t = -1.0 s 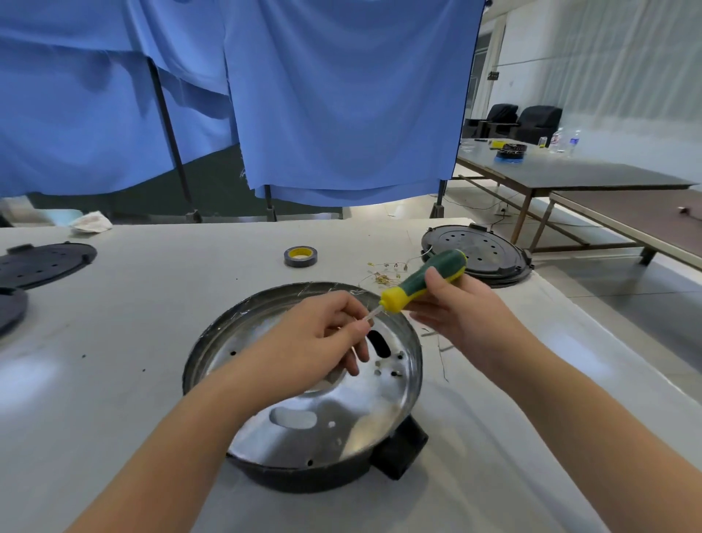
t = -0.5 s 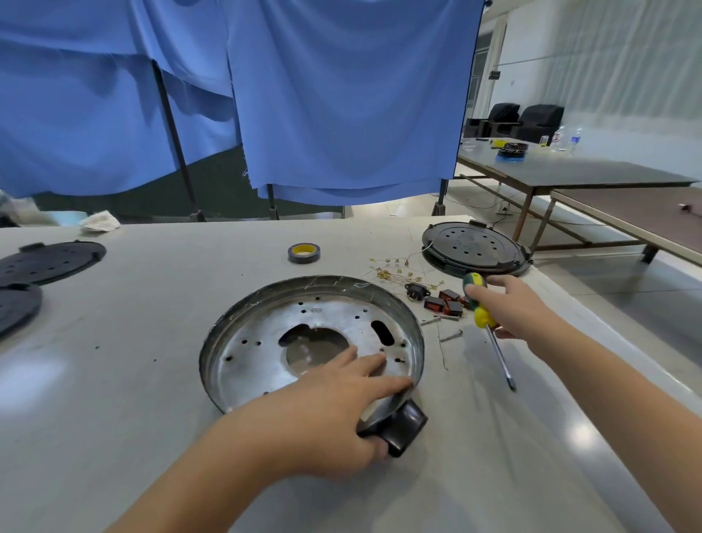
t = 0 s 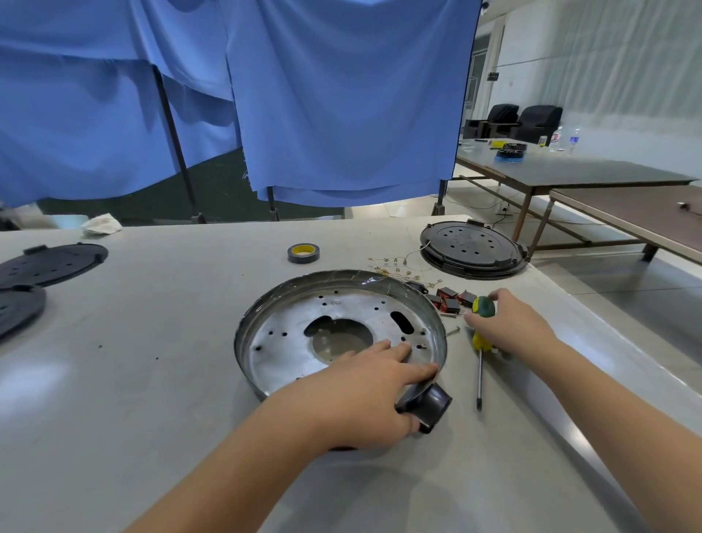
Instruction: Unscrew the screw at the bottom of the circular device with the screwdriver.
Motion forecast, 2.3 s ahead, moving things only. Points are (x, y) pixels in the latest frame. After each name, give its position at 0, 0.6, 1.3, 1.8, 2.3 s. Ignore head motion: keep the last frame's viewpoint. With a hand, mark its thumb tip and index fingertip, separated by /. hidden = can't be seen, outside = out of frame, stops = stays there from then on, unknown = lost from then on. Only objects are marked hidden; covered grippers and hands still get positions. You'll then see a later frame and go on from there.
round perforated metal pan: (340, 342) (354, 322) (306, 221) (227, 269) (217, 294)
left hand: (421, 412)/(443, 352) (420, 386)/(452, 337) (294, 293)/(297, 288) (247, 321)/(243, 318) (247, 325)/(248, 322)
right hand: (464, 311)/(488, 306) (434, 289)/(439, 302) (393, 228)/(386, 229) (366, 330)/(356, 289) (366, 330)/(365, 283)

